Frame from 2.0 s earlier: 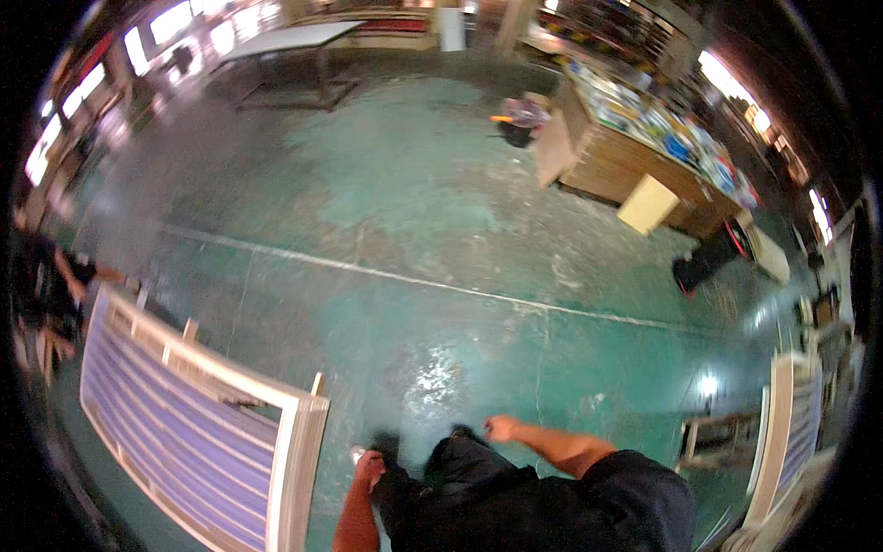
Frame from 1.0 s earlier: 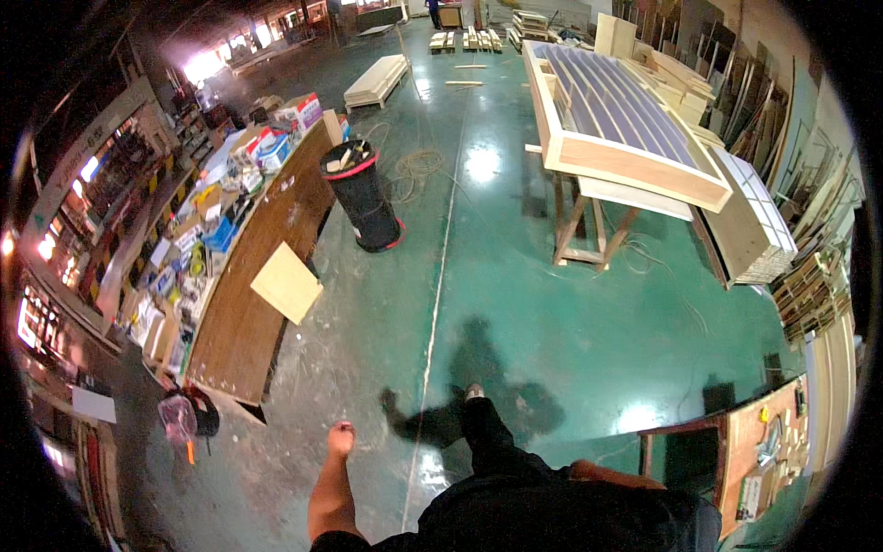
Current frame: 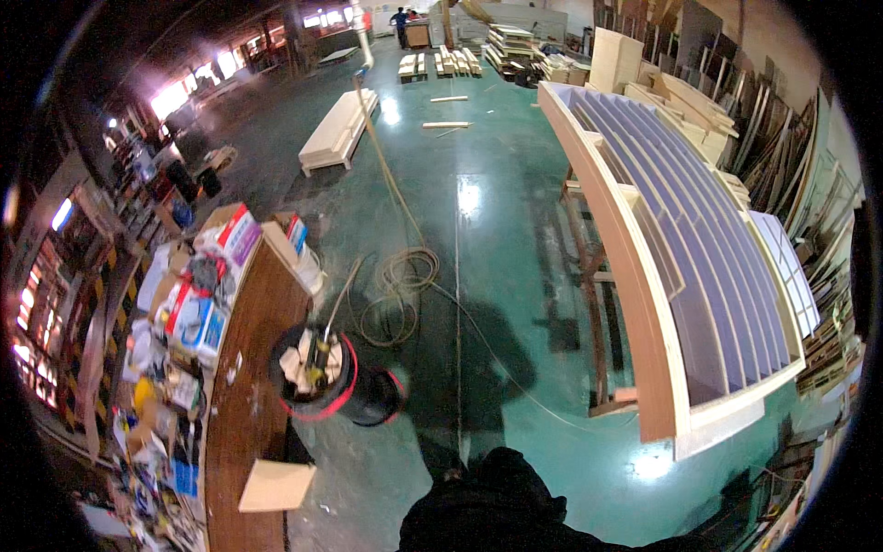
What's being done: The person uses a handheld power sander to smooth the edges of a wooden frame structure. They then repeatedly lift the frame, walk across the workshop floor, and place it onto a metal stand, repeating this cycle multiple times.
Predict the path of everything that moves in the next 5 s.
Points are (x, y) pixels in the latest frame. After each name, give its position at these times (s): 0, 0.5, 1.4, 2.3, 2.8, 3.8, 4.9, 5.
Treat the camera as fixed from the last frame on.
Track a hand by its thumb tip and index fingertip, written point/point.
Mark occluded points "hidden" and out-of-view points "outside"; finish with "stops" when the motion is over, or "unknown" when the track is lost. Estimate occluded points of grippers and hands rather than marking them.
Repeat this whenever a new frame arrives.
slatted wooden frame with purple-sided ribs: (690, 235) (690, 235) (690, 235) (610, 95) (635, 124) (644, 117) (602, 99) (590, 97)
left hand: (344, 444)/(345, 447) (347, 335)/(347, 342) (480, 130)/(480, 134) (569, 109)/(569, 111) (637, 119)/(648, 118) (657, 130)/(662, 133) (631, 117)/(637, 119) (624, 113)/(630, 115)
right hand: (544, 458)/(547, 460) (536, 337)/(538, 340) (525, 127)/(523, 129) (559, 103)/(570, 104) (558, 107)/(565, 111) (557, 107)/(558, 109) (517, 101)/(518, 103) (510, 102)/(510, 104)

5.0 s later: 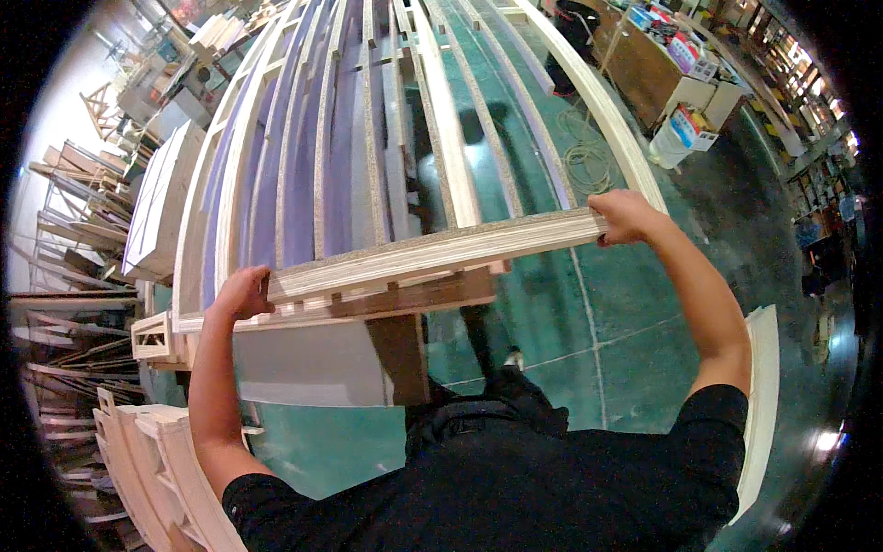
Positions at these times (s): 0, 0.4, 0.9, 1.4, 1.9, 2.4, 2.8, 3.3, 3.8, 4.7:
slatted wooden frame with purple-sided ribs: (400, 86) (479, 61) (498, 25) outside outside outside outside outside outside outside
left hand: (268, 311)/(258, 290) (333, 277)/(323, 254) (387, 209)/(380, 190) (393, 124)/(388, 109) (385, 65)/(383, 56) (397, 16)/(396, 12) outside outside outside outside
right hand: (602, 244)/(597, 213) (653, 217)/(650, 190) (662, 168)/(657, 147) (635, 109)/(630, 93) (593, 57)/(591, 46) (562, 20)/(559, 13) outside outside outside outside

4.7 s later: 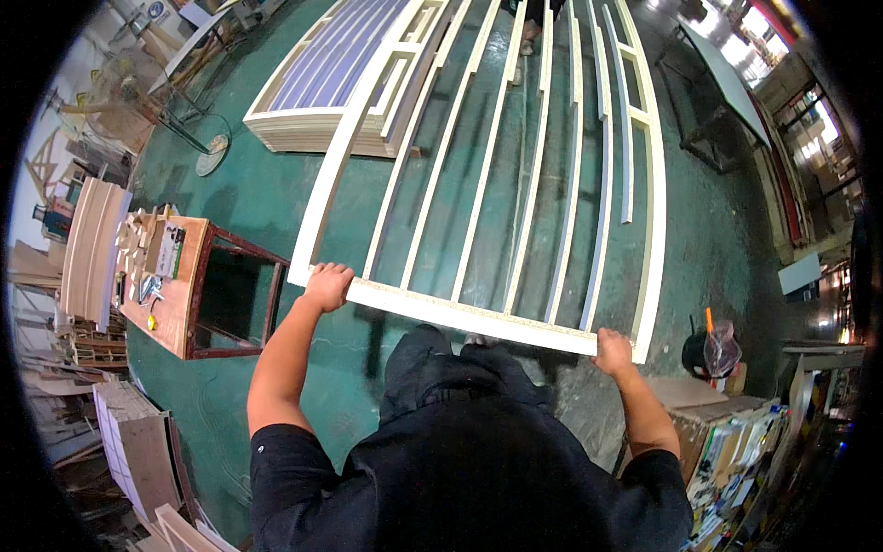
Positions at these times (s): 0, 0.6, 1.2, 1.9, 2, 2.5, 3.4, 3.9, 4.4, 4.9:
slatted wooden frame with purple-sided ribs: (508, 117) (462, 37) (405, 7) (330, 32) (324, 35) (321, 46) stops
left hand: (342, 289)/(345, 281) (349, 166)/(355, 153) (312, 112)/(321, 105) (256, 117)/(263, 113) (252, 119)/(259, 115) (254, 124)/(260, 119) stops
right hand: (595, 355)/(603, 339) (571, 217)/(575, 206) (501, 142)/(504, 130) (394, 119)/(396, 107) (385, 119)/(388, 106) (378, 121)/(381, 108) stops

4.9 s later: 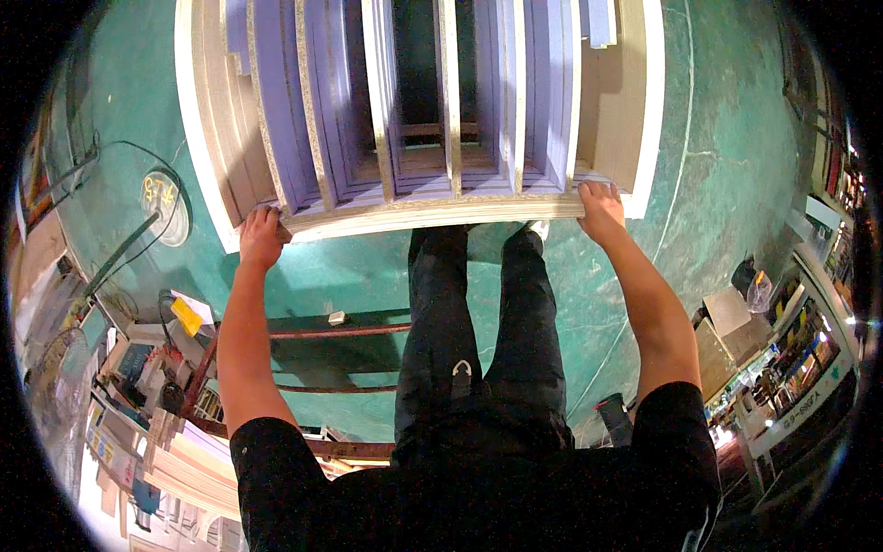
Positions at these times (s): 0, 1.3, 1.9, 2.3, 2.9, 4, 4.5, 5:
slatted wooden frame with purple-sided ribs: (414, 48) (433, 25) (448, 34) (516, 13) (516, 13) (516, 13) (516, 13) hidden
left hand: (276, 235)/(275, 210) (273, 233)/(273, 216) (273, 232)/(270, 213) (326, 229)/(301, 208) (570, 332)/(569, 326) (627, 422)/(626, 418) (645, 431)/(645, 426) (629, 420)/(630, 415)
right hand: (582, 213)/(582, 189) (580, 209)/(576, 190) (583, 209)/(575, 192) (533, 244)/(537, 213) (588, 391)/(593, 386) (581, 428)/(578, 426) (587, 430)/(586, 430) (593, 445)/(590, 443)

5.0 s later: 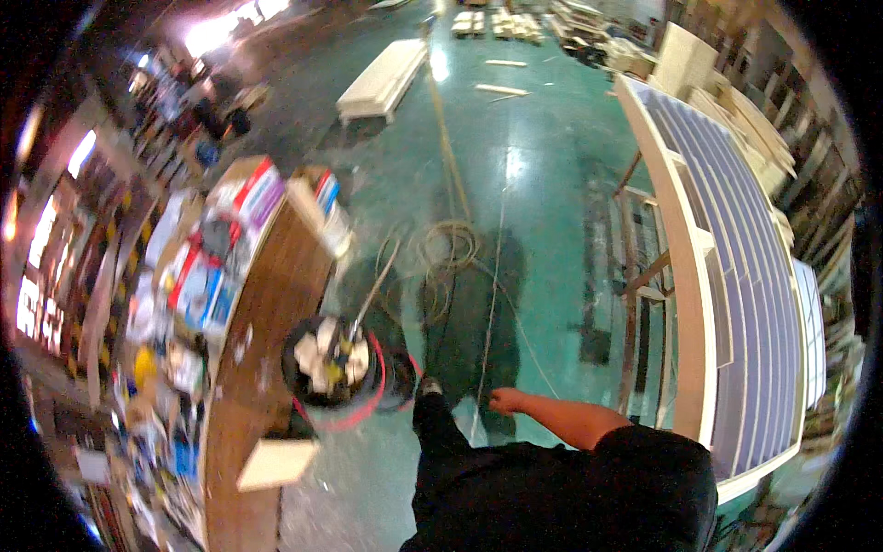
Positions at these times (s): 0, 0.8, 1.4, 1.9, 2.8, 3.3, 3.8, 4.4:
slatted wooden frame with purple-sided ribs: (731, 255) (731, 255) (731, 255) (731, 255) (703, 140) (699, 150) (710, 154) (697, 127)
left hand: (389, 455)/(386, 455) (471, 237)/(471, 239) (464, 176)/(462, 178) (530, 106)/(528, 107) (703, 143)/(713, 147) (712, 151)/(720, 159) (712, 148)/(716, 152) (704, 132)/(710, 137)
right hand: (487, 405)/(493, 406) (555, 319)/(558, 324) (597, 116)/(602, 113) (633, 101)/(641, 110) (616, 109)/(619, 112) (609, 110)/(615, 115) (609, 107)/(611, 111) (597, 99)/(599, 101)

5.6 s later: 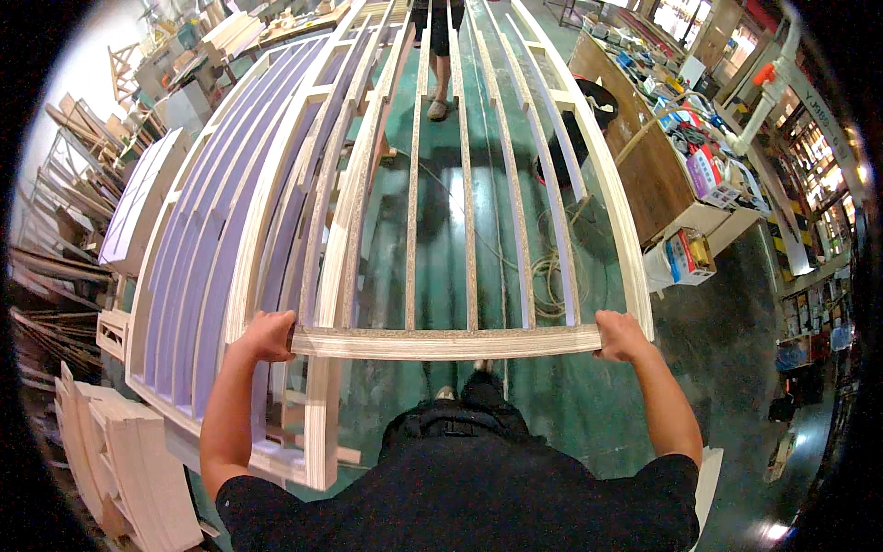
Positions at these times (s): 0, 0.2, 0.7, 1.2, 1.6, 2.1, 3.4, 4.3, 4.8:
slatted wooden frame with purple-sided ribs: (439, 138) (453, 109) (470, 47) (470, 19) outside outside outside outside outside
left hand: (290, 355)/(286, 329) (302, 306)/(298, 281) (342, 186)/(342, 169) (373, 102)/(374, 94) (399, 57)/(399, 52) (416, 34)/(416, 32) (405, 11)/(405, 9) (377, 2)/(378, 1) (364, 5)/(365, 5)
right hand: (597, 353)/(603, 327) (603, 305)/(603, 281) (597, 206)/(598, 189) (570, 130)/(569, 118) (560, 89)/(559, 79) (547, 58)/(547, 52) (493, 18)/(493, 15) (451, 3)/outside (435, 1)/(434, 0)

